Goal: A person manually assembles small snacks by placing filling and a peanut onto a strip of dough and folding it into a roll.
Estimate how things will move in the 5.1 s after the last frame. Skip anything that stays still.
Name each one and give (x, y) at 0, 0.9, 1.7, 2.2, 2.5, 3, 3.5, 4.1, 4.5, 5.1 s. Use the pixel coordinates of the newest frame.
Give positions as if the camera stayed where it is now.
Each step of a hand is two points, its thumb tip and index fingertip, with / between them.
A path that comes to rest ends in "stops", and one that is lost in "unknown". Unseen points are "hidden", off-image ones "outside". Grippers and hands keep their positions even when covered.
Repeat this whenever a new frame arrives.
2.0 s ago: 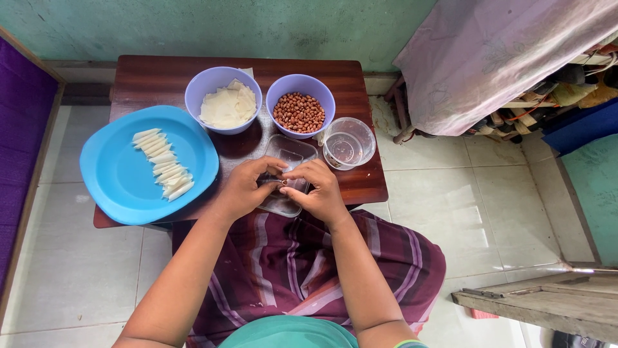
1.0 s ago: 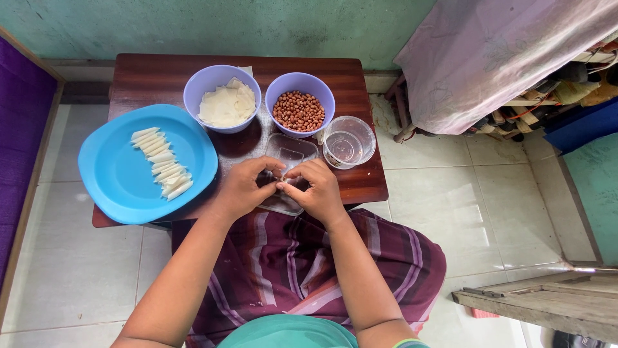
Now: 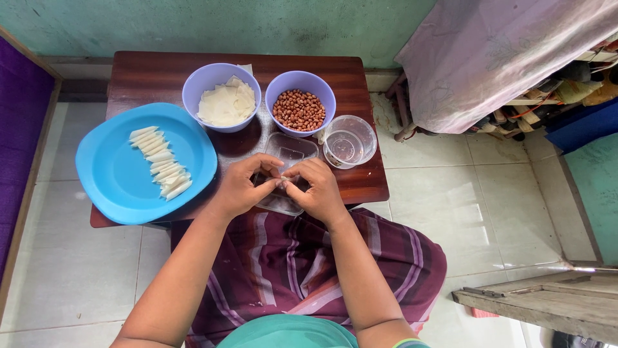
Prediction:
left hand: (280, 184)/(284, 166) (284, 184)/(282, 164) (285, 183)/(281, 180) (284, 185)/(283, 177) (283, 183)/(283, 175) (283, 182)/(284, 176) (285, 185)/(285, 176) stops

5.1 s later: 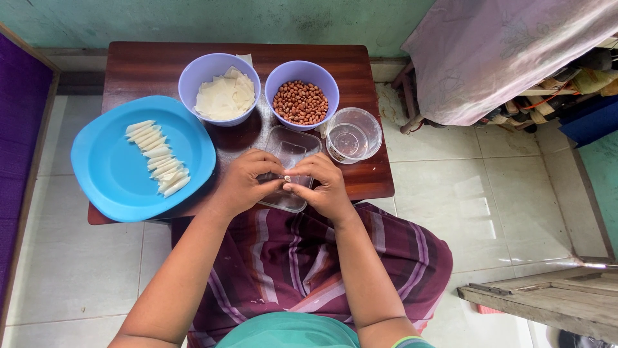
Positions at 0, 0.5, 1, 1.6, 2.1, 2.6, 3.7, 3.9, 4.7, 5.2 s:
small white dough roll: (287, 178) (286, 178) (285, 174) (285, 174) (288, 170) (257, 191) (133, 173) (135, 164) (138, 157) (139, 169)
left hand: (282, 183)/(284, 177) (285, 181)/(285, 175) (283, 180)/(283, 173) (282, 181)/(282, 173) (278, 175)/(283, 170) (251, 193)/(251, 188) (134, 178)/(130, 174) (132, 171)/(131, 167) (132, 165)/(134, 163) (143, 176)/(141, 165)
right hand: (283, 185)/(286, 175) (283, 182)/(287, 176) (287, 178)/(291, 172) (288, 177)/(290, 172) (292, 173)/(291, 165) (267, 197)/(266, 185) (144, 171)/(135, 170) (146, 162)/(138, 160) (139, 161)/(127, 154) (135, 166)/(127, 166)

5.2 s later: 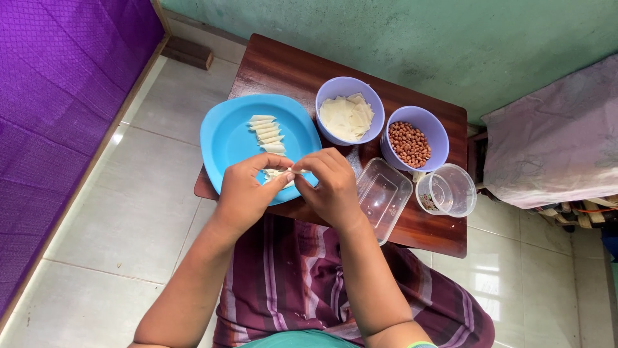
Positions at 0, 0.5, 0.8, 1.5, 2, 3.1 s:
small white dough roll: (294, 171) (348, 205) (387, 216) (394, 211) (390, 211) (396, 211)
left hand: (292, 177)/(292, 167) (341, 212)/(344, 201) (380, 222)/(385, 214) (387, 212)/(396, 203) stops
right hand: (293, 168)/(293, 168) (351, 211)/(352, 208) (382, 222)/(386, 210) (394, 215)/(398, 208) (389, 216)/(392, 211) (399, 215)/(400, 210)

